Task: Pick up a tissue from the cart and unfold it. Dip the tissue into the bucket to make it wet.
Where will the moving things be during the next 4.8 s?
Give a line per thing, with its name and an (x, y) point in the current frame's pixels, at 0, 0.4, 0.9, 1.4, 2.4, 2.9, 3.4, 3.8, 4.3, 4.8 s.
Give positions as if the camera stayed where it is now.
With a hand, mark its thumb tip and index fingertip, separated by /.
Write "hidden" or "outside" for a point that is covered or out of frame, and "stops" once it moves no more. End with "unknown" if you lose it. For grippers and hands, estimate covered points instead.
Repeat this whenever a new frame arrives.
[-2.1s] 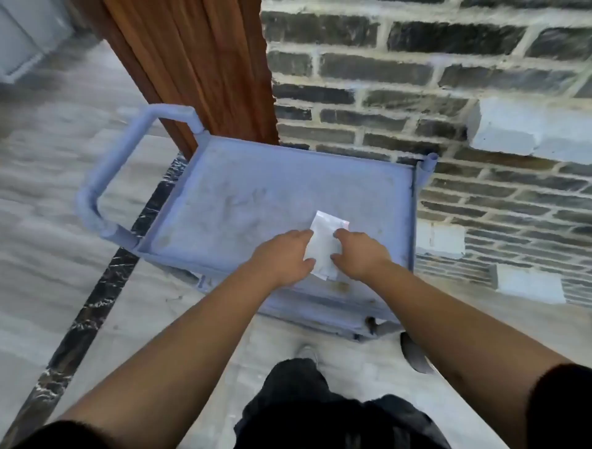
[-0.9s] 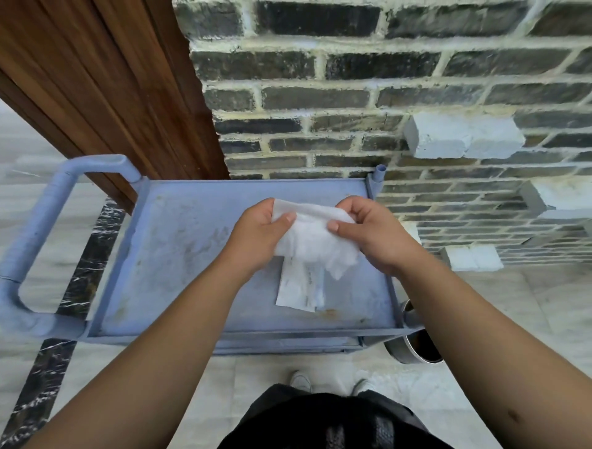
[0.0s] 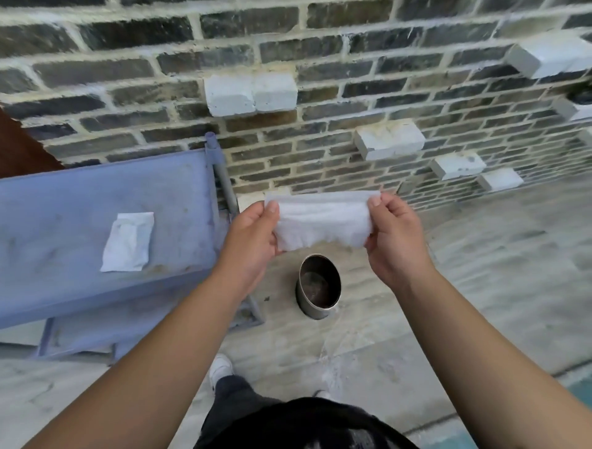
white tissue: (323, 219) (389, 270) (374, 331) (405, 262) (331, 288) (335, 310) (334, 295) (343, 303) (364, 297) (361, 281)
left hand: (276, 205)/(292, 207) (394, 306)/(381, 268) (355, 297)/(368, 311) (361, 236)/(374, 243) (326, 276)/(329, 281) (340, 292)/(338, 295) (332, 285)/(328, 276) (336, 287)/(339, 289) (341, 309)/(335, 303) (313, 297)/(314, 294)
right hand: (369, 199)/(363, 204) (390, 248)/(387, 250) (397, 303)/(394, 276) (436, 228)/(438, 233) (353, 277)/(352, 275) (335, 281)/(320, 287) (339, 282)/(323, 288) (349, 290)/(331, 292) (370, 291)/(360, 290) (362, 279)/(357, 277)

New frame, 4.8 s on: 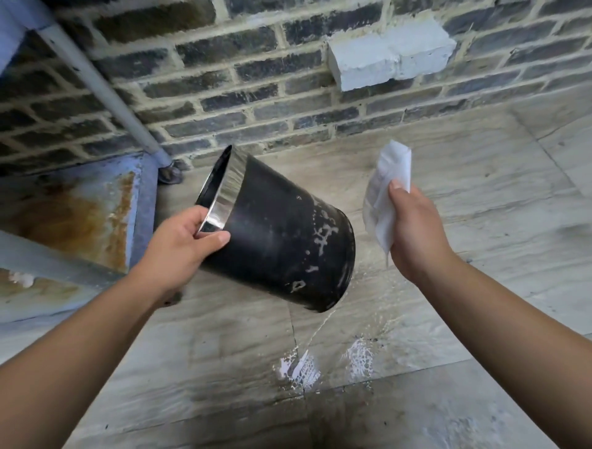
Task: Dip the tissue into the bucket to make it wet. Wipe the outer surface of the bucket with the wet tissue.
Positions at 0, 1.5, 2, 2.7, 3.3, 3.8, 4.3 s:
white tissue: (386, 192) (267, 232) (264, 225) (237, 309) (219, 208) (214, 291) (313, 227)
black bucket with silver rim: (276, 231) (236, 253) (244, 253) (242, 253) (253, 253) (262, 243) (312, 259)
left hand: (230, 236)/(232, 226) (247, 332)/(265, 303) (229, 335)/(253, 296) (234, 324)/(210, 270) (217, 334)/(214, 323) (216, 316)/(219, 303) (261, 295)/(265, 277)
right hand: (390, 183)/(373, 179) (272, 256)/(267, 228) (260, 247)/(262, 218) (245, 313)/(246, 319) (215, 223)/(222, 226) (224, 305)/(211, 294) (324, 214)/(302, 217)

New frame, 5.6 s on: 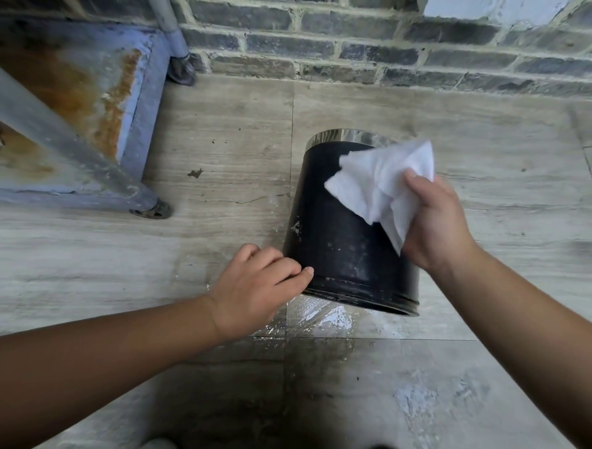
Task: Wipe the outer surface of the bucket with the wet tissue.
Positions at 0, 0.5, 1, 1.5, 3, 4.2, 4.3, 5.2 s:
white tissue: (382, 186) (299, 211) (377, 252) (433, 226) (130, 316) (188, 357) (194, 372) (266, 183)
black bucket with silver rim: (352, 225) (364, 224) (347, 223) (337, 222) (198, 209) (223, 237) (220, 240) (238, 252)
left hand: (280, 279)/(307, 267) (288, 279)/(319, 266) (287, 316)/(302, 287) (397, 157)/(377, 141) (218, 126)/(203, 98) (193, 135)/(193, 149) (184, 136)/(188, 152) (207, 235)/(197, 204)
right hand: (401, 173)/(378, 164) (305, 247)/(287, 246) (411, 242)/(386, 243) (449, 219)/(419, 208) (160, 302)/(197, 321) (217, 385)/(192, 364) (227, 391)/(204, 378) (268, 223)/(261, 193)

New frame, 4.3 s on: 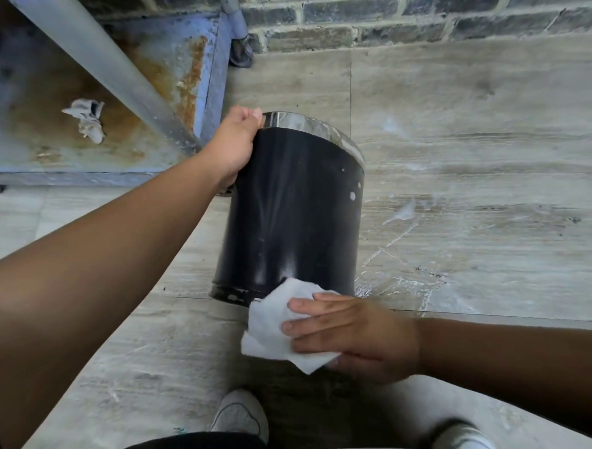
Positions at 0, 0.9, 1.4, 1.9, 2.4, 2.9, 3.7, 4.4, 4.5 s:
white tissue: (285, 324) (339, 150) (288, 276) (386, 222) (370, 154) (295, 261) (390, 324) (385, 330) (394, 331)
black bucket with silver rim: (292, 209) (312, 220) (311, 215) (307, 219) (306, 219) (292, 213) (314, 222) (317, 210) (329, 200)
left hand: (259, 109)/(262, 124) (284, 203)/(272, 175) (275, 203)/(267, 183) (261, 201)/(261, 192) (286, 217)/(274, 178) (259, 213)/(250, 177) (326, 153)/(305, 145) (370, 129)/(338, 130) (368, 106)/(342, 118)
right hand: (317, 341)/(293, 330) (341, 190)/(332, 160) (311, 310)/(288, 297) (412, 188)/(383, 192) (367, 160)/(364, 148) (318, 288)/(292, 270) (375, 283)/(367, 281) (368, 302)/(367, 295) (379, 294)/(378, 281)

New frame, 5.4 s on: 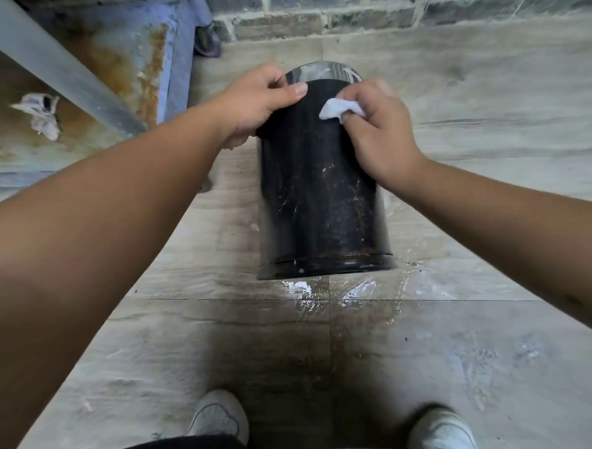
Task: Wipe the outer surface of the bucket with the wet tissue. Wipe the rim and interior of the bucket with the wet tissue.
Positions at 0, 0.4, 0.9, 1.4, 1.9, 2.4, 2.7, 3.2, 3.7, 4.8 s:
white tissue: (340, 109) (299, 259) (364, 278) (382, 257) (407, 211) (382, 169) (395, 163) (397, 56) (377, 63) (373, 130)
black bucket with silver rim: (322, 174) (286, 173) (253, 186) (249, 221) (281, 129) (304, 82) (314, 83) (310, 85) (310, 77) (324, 76)
left hand: (304, 87)/(284, 96) (243, 95)/(247, 111) (248, 104)/(249, 79) (242, 157)/(235, 126) (254, 117)/(230, 87) (316, 124)/(292, 117) (309, 159)/(298, 117) (241, 116)/(248, 107) (267, 115)/(262, 108) (332, 128)/(323, 128)
right hand: (348, 117)/(335, 112) (316, 266)/(291, 249) (355, 245)/(350, 244) (378, 222)/(364, 229) (413, 172)/(392, 181) (378, 188)/(373, 142) (394, 166)/(397, 143) (388, 49)/(390, 38) (383, 62)/(373, 35) (373, 113)/(386, 110)

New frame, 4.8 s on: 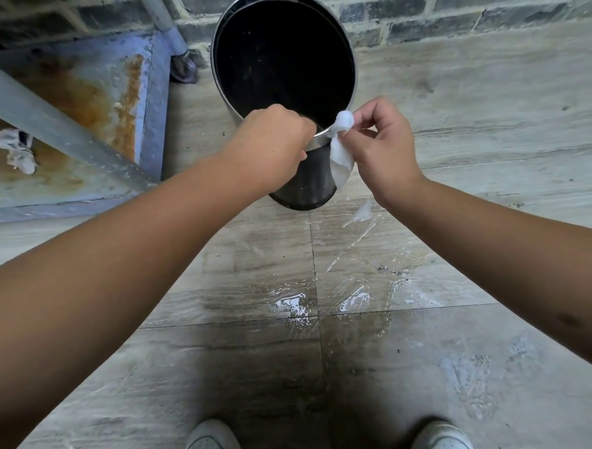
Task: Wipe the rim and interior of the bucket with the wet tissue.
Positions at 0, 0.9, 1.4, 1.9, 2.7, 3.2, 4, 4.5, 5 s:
white tissue: (340, 148) (353, 144) (346, 137) (326, 139) (321, 163) (354, 194) (364, 136) (371, 85) (343, 165)
black bucket with silver rim: (290, 100) (292, 107) (290, 104) (313, 100) (323, 104) (327, 107) (309, 110) (289, 107) (289, 104)
left hand: (303, 147)/(293, 148) (314, 140)/(296, 138) (210, 122)/(213, 114) (299, 151)/(297, 128) (315, 134)/(297, 132) (270, 118)/(283, 109) (317, 135)/(301, 130) (322, 132)/(305, 121) (263, 128)/(251, 128)
right hand: (340, 132)/(350, 129) (350, 129)/(361, 128) (347, 123)/(357, 121) (327, 123)/(336, 123) (324, 151)/(337, 154) (361, 192)/(363, 188) (357, 158)/(359, 120) (380, 95)/(378, 68) (348, 163)/(354, 145)

